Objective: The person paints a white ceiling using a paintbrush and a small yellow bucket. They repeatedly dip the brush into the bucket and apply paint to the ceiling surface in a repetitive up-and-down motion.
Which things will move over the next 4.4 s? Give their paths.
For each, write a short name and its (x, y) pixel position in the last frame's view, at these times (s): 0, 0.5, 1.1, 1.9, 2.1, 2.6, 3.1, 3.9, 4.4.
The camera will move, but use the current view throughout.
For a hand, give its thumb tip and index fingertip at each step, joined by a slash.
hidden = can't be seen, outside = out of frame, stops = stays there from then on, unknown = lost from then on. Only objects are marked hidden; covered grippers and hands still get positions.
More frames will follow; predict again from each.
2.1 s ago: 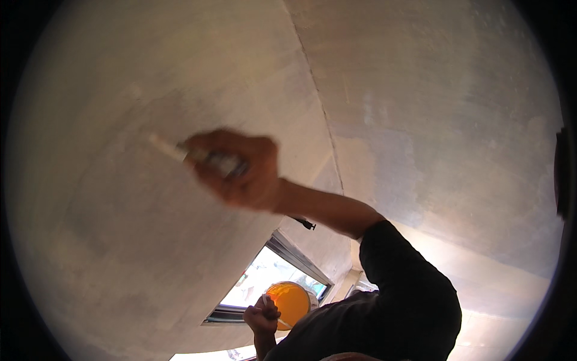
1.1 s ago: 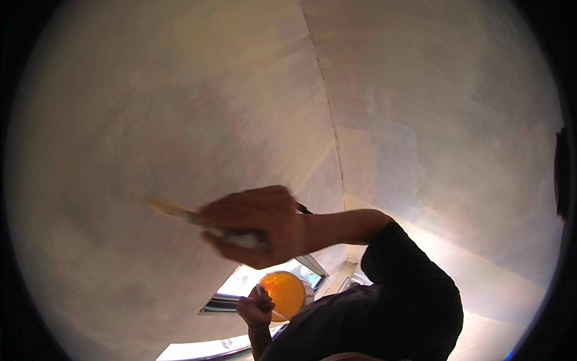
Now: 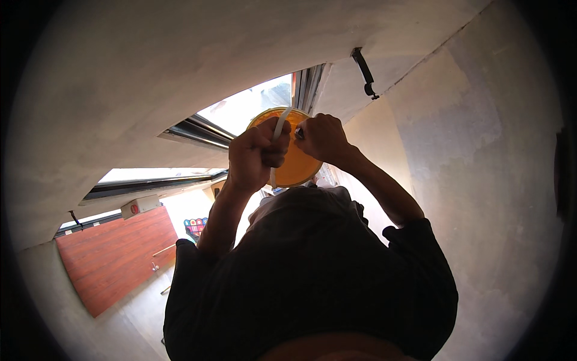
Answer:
paintbrush with pale bristles: (299, 133) (300, 132) (295, 142) (298, 137) (287, 149) (295, 126) (300, 147) (297, 140) (414, 110)
left hand: (264, 135)/(285, 129) (277, 137)/(288, 130) (261, 124)/(281, 117) (266, 127)/(281, 123) (275, 135)/(278, 121) (267, 120)/(279, 128) (284, 133)/(284, 136) (277, 127)/(283, 131) (241, 126)/(259, 126)
right hand: (300, 138)/(307, 134) (301, 141)/(307, 133) (294, 146)/(299, 144) (298, 148)/(303, 140) (291, 150)/(294, 144) (298, 139)/(301, 130) (305, 145)/(304, 143) (299, 147)/(300, 141) (440, 123)/(430, 117)

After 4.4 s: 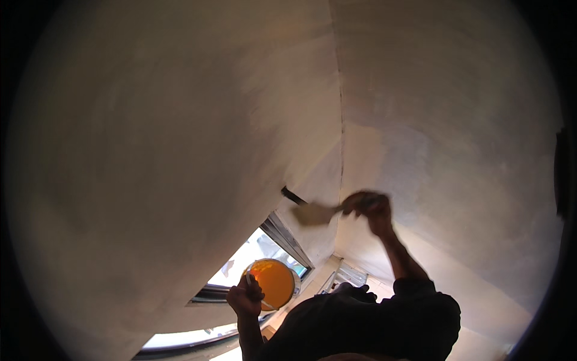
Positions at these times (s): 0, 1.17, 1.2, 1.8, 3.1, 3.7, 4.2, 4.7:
paintbrush with pale bristles: (332, 210) (259, 115) (265, 115) (349, 39) (340, 32) (295, 85) (349, 49) (212, 177)
right hand: (355, 202)/(348, 202) (275, 118)/(277, 104) (280, 118)/(282, 104) (351, 38)/(355, 39) (341, 36)/(345, 37) (298, 97)/(301, 81) (350, 51)/(354, 51) (225, 187)/(223, 172)

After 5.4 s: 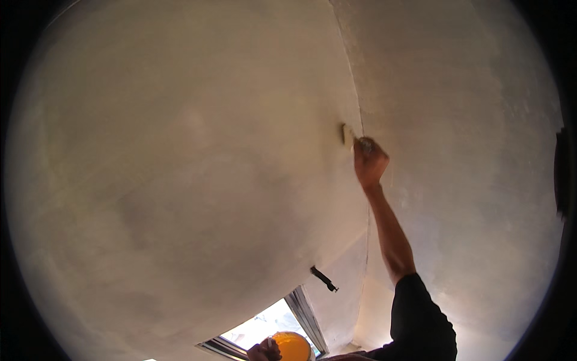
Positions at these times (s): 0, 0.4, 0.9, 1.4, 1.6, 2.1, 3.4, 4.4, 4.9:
paintbrush with pale bristles: (355, 138) (261, 252) (321, 310) (300, 330) (300, 332) (302, 333) (294, 332) (301, 335) (295, 344)
left hand: (264, 345)/(266, 350) (264, 342)/(270, 340) (258, 337)/(277, 330) (267, 340)/(281, 332) (269, 339)/(284, 331) (273, 338)/(288, 331) (264, 339)/(280, 331) (260, 340)/(279, 335) (268, 336)/(281, 328)
right hand: (355, 143)/(359, 142) (269, 266)/(271, 251) (325, 310)/(326, 307) (299, 332)/(306, 330) (300, 336)/(305, 333) (302, 337)/(307, 334) (301, 338)/(297, 332) (305, 342)/(298, 331) (298, 345)/(298, 341)

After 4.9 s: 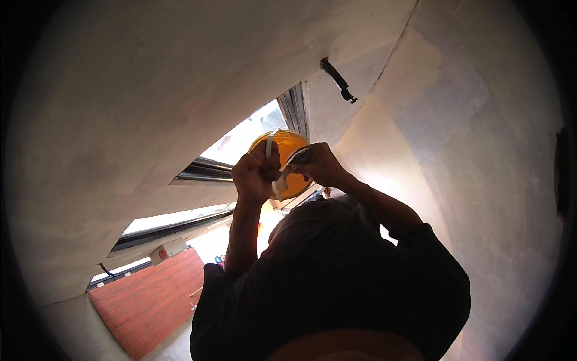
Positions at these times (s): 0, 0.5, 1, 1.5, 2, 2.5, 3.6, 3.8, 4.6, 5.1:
paintbrush with pale bristles: (288, 166) (290, 147) (284, 168) (289, 152) (291, 164) (308, 146) hidden hidden hidden hidden
small yellow paint bucket: (281, 164) (280, 165) (284, 164) (284, 166) (286, 169) (277, 165) (259, 184) (261, 181) (270, 185) (268, 179)
left hand: (257, 156)/(275, 144) (247, 158)/(269, 153) (259, 155)/(272, 145) (267, 160)/(272, 157) (262, 159)/(275, 149) (252, 156)/(264, 149) (242, 175)/(248, 169) (247, 174)/(252, 167) (252, 179)/(257, 170) (246, 174)/(255, 166)
right hand: (292, 169)/(293, 163) (295, 160)/(299, 153) (287, 169)/(291, 161) (296, 161)/(292, 150) (292, 165)/(295, 162) (321, 144)/(318, 140) unknown

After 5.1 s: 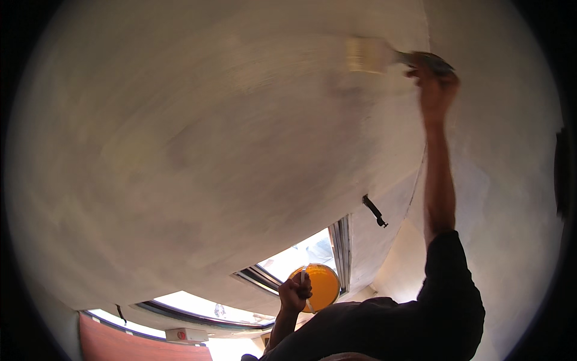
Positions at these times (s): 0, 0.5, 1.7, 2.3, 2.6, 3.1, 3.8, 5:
paintbrush with pale bristles: (397, 57) (183, 108) (386, 221) (339, 262) (339, 266) (341, 262) (336, 270) (330, 278)
small yellow paint bucket: (315, 288) (317, 289) (320, 279) (329, 274) (329, 273) (329, 272) (333, 273) (324, 278)
left hand: (297, 282)/(305, 277) (308, 281)/(312, 276) (297, 274)/(312, 264) (310, 268)/(327, 262) (311, 267)/(329, 262) (315, 266)/(328, 262) (313, 263)/(329, 258) (325, 271)/(325, 265)
right hand: (414, 57)/(412, 56) (197, 101)/(203, 99) (401, 212)/(400, 211) (338, 268)/(345, 264) (340, 271)/(346, 267) (342, 267)/(344, 259) (336, 272)/(340, 268) (329, 278)/(334, 277)

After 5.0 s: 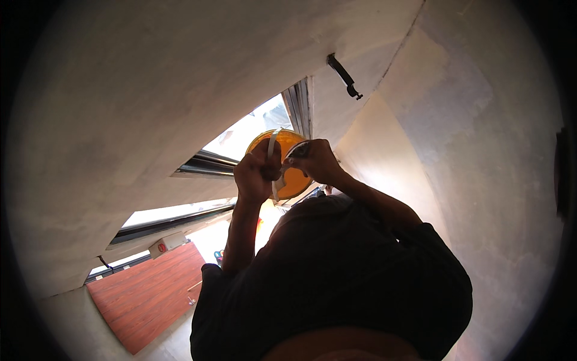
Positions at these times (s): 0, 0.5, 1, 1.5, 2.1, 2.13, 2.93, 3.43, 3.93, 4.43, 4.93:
paintbrush with pale bristles: (288, 162) (293, 149) (293, 151) (290, 161) (287, 150) (289, 150) (277, 44) hidden hidden hidden hidden
small yellow paint bucket: (280, 164) (278, 163) (280, 165) (283, 161) (281, 162) (280, 162) (263, 175) (260, 186) (266, 177) (272, 181) (271, 178)
left hand: (282, 157)/(280, 146) (256, 162)/(273, 151) (270, 156)/(275, 149) (267, 143)/(276, 139) (265, 147)/(272, 139) (265, 145)/(272, 138) (251, 167)/(255, 161) (243, 178)/(247, 169) (249, 171)/(253, 163) (258, 174)/(263, 162) (253, 172)/(259, 162)
right hand: (288, 163)/(293, 160) (295, 157)/(297, 146) (296, 155)/(298, 148) (294, 159)/(296, 159) (290, 156)/(296, 148) (290, 158)/(296, 151) (320, 40)/(316, 28) unknown

